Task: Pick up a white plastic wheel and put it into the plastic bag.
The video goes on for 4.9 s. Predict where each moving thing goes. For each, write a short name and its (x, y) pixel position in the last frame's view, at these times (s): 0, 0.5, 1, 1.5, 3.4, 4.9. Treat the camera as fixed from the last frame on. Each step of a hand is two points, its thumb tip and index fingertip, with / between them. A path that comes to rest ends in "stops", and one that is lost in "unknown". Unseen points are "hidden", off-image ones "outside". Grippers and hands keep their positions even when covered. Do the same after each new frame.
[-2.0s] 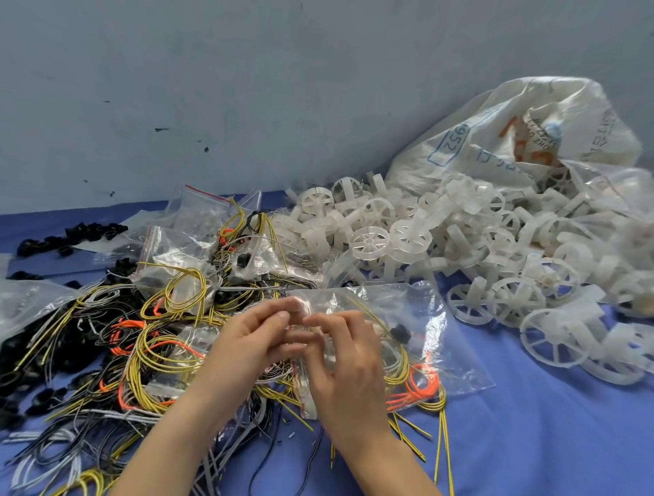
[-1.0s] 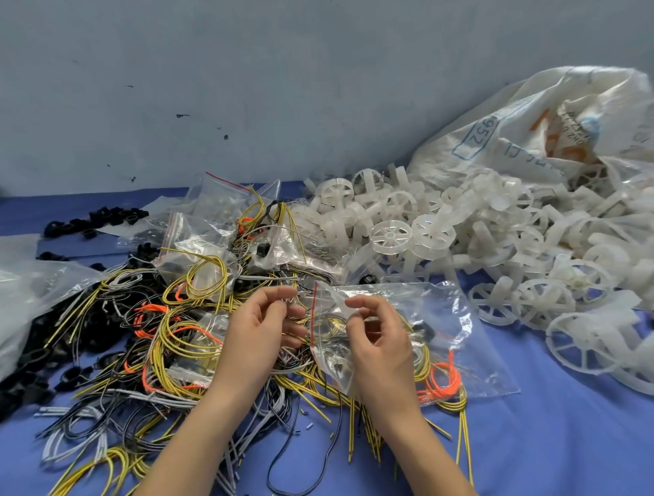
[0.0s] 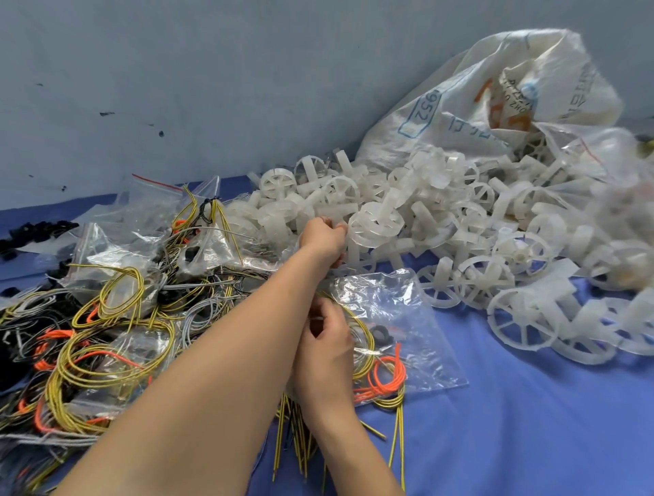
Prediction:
large clear zip bag with orange wire: (383, 332) (357, 337) (333, 342) (338, 335) (368, 327) (358, 336)
white plastic wheel: (332, 227) (200, 264) (240, 344) (262, 350) (382, 306) (376, 313)
white plastic wheel: hidden hidden hidden hidden (281, 299) (246, 290)
left hand: (342, 222)/(341, 229) (201, 284)/(229, 295) (211, 321)/(234, 333) (239, 338)/(260, 332) (283, 321)/(296, 324) (216, 307)/(242, 293)
right hand: (298, 309)/(289, 310) (278, 311)/(277, 296) (254, 327)/(256, 302) (248, 337)/(247, 312) (297, 307)/(292, 293) (303, 303)/(295, 297)

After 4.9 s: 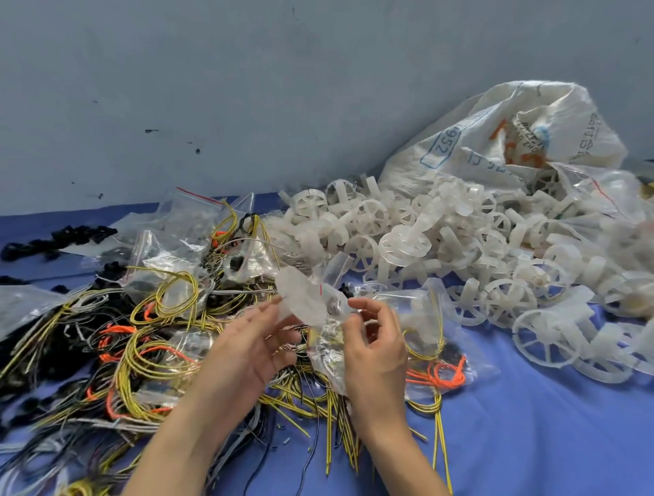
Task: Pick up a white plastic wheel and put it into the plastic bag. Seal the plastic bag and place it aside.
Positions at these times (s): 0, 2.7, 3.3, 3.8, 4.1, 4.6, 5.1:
large clear zip bag with orange wire: (404, 343) (407, 346) (388, 347) (399, 341) (401, 344) (406, 343) (407, 341)
small clear packet of metal parts: (335, 272) (335, 272) (335, 272) (335, 272) (335, 272) (337, 270) (292, 296)
left hand: (279, 309)/(296, 300) (332, 349)/(344, 335) (263, 351)/(284, 346) (264, 352)/(283, 348) (263, 348)/(282, 339) (339, 281)/(328, 256) (280, 290)/(289, 287)
right hand: (352, 311)/(346, 305) (330, 339)/(317, 322) (315, 345)/(305, 340) (334, 328)/(321, 330) (337, 326)/(320, 327) (336, 331)/(325, 330) (338, 326)/(321, 324)

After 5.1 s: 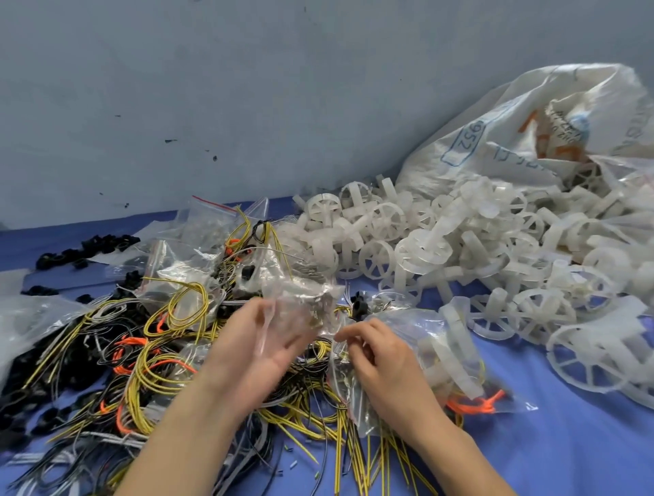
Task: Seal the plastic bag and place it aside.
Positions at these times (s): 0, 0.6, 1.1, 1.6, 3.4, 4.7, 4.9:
large clear zip bag with orange wire: (424, 360) (414, 366) (416, 366) (424, 367) (413, 370) (302, 321) (293, 317)
small clear packet of metal parts: (299, 310) (287, 336) (287, 347) (310, 346) hidden hidden hidden
left hand: (286, 304)/(296, 302) (288, 352)/(294, 321) (274, 340)/(304, 336) (317, 359)/(328, 344) (335, 366)/(360, 347) (218, 243)/(225, 244) (214, 255)/(220, 270)
right hand: (349, 341)/(332, 339) (345, 348)/(324, 345) (345, 349)/(325, 347) (352, 332)/(334, 323) (348, 311)/(335, 301) (369, 212)/(374, 184) (343, 208)/(355, 173)

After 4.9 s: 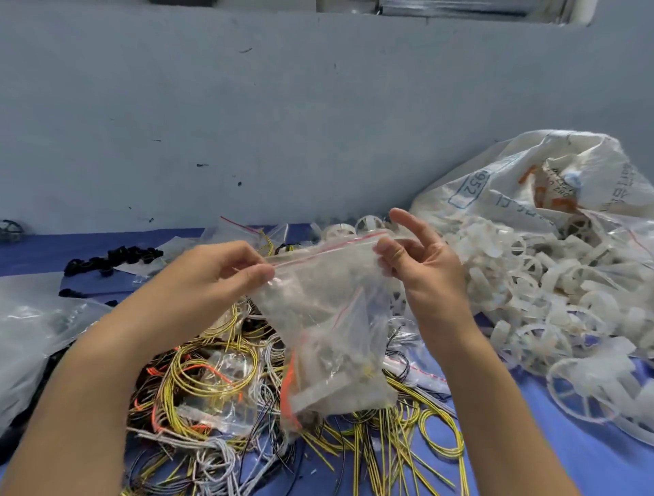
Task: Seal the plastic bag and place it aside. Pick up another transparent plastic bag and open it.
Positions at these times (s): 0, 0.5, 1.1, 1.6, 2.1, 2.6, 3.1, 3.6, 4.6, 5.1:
large clear zip bag with orange wire: (332, 327) (310, 320) (305, 328) (300, 330) (304, 334) (303, 334) (301, 330) (301, 335) (302, 312) (303, 288)
left hand: (275, 269)/(275, 282) (240, 264)/(243, 273) (278, 253)/(281, 247) (279, 263)/(281, 266) (275, 261)/(278, 261) (280, 268)/(283, 269) (278, 268)/(279, 265) (280, 276)/(278, 276) (275, 256)/(277, 261) (243, 252)/(243, 255)
right hand: (377, 239)/(388, 211) (336, 236)/(342, 216) (300, 250)/(301, 220) (296, 252)/(291, 219) (284, 265)/(276, 270) (286, 269)/(273, 274) (284, 256)/(272, 266) (283, 259)/(274, 261) (307, 235)/(294, 246) (345, 215)/(327, 223)

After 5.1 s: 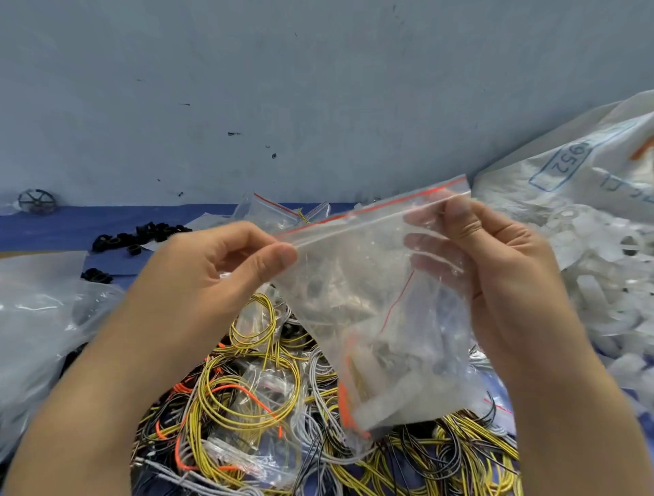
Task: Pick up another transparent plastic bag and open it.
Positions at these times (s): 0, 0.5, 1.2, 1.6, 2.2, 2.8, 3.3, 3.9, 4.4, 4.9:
large clear zip bag with orange wire: (383, 312) (377, 352) (367, 348) (367, 348) (366, 349) (366, 355) (369, 357) (365, 356) stops
left hand: (297, 255)/(295, 257) (272, 235)/(280, 223) (290, 255)/(292, 226) (285, 255)/(287, 225) (339, 257)/(336, 252) (347, 260)/(342, 264) (347, 264)/(342, 269) (338, 266)/(336, 268) stops
right hand: (451, 202)/(420, 213) (436, 225)/(412, 236) (418, 236)/(392, 243) (416, 232)/(396, 239) (389, 238)/(370, 247) (374, 246)/(353, 246) (376, 243)/(352, 238) (380, 244)/(358, 250) (373, 242)/(356, 246) (360, 245)/(349, 259)

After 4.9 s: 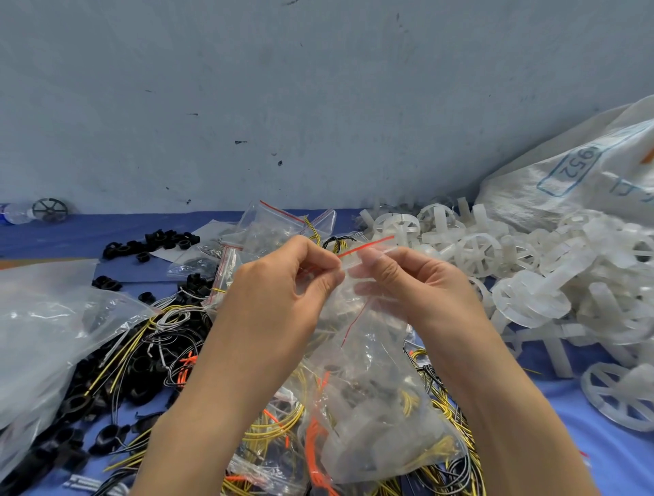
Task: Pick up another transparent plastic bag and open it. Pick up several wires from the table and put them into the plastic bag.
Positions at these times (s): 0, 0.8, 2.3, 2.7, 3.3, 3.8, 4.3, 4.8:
large clear zip bag with orange wire: (370, 368) (369, 366) (363, 377) (365, 377) (368, 371) (364, 366) (368, 359) (412, 334)
left hand: (347, 274)/(342, 274) (326, 281)/(319, 288) (353, 261)/(360, 260) (350, 271)/(361, 262) (326, 279)/(331, 282) (305, 279)/(308, 283) (284, 275)/(285, 286) (298, 239)/(290, 232)
right hand: (367, 254)/(356, 268) (370, 254)/(361, 268) (360, 256)/(350, 253) (356, 258)/(346, 256) (385, 248)/(379, 244) (415, 243)/(404, 236) (431, 240)/(424, 233) (491, 214)/(485, 216)

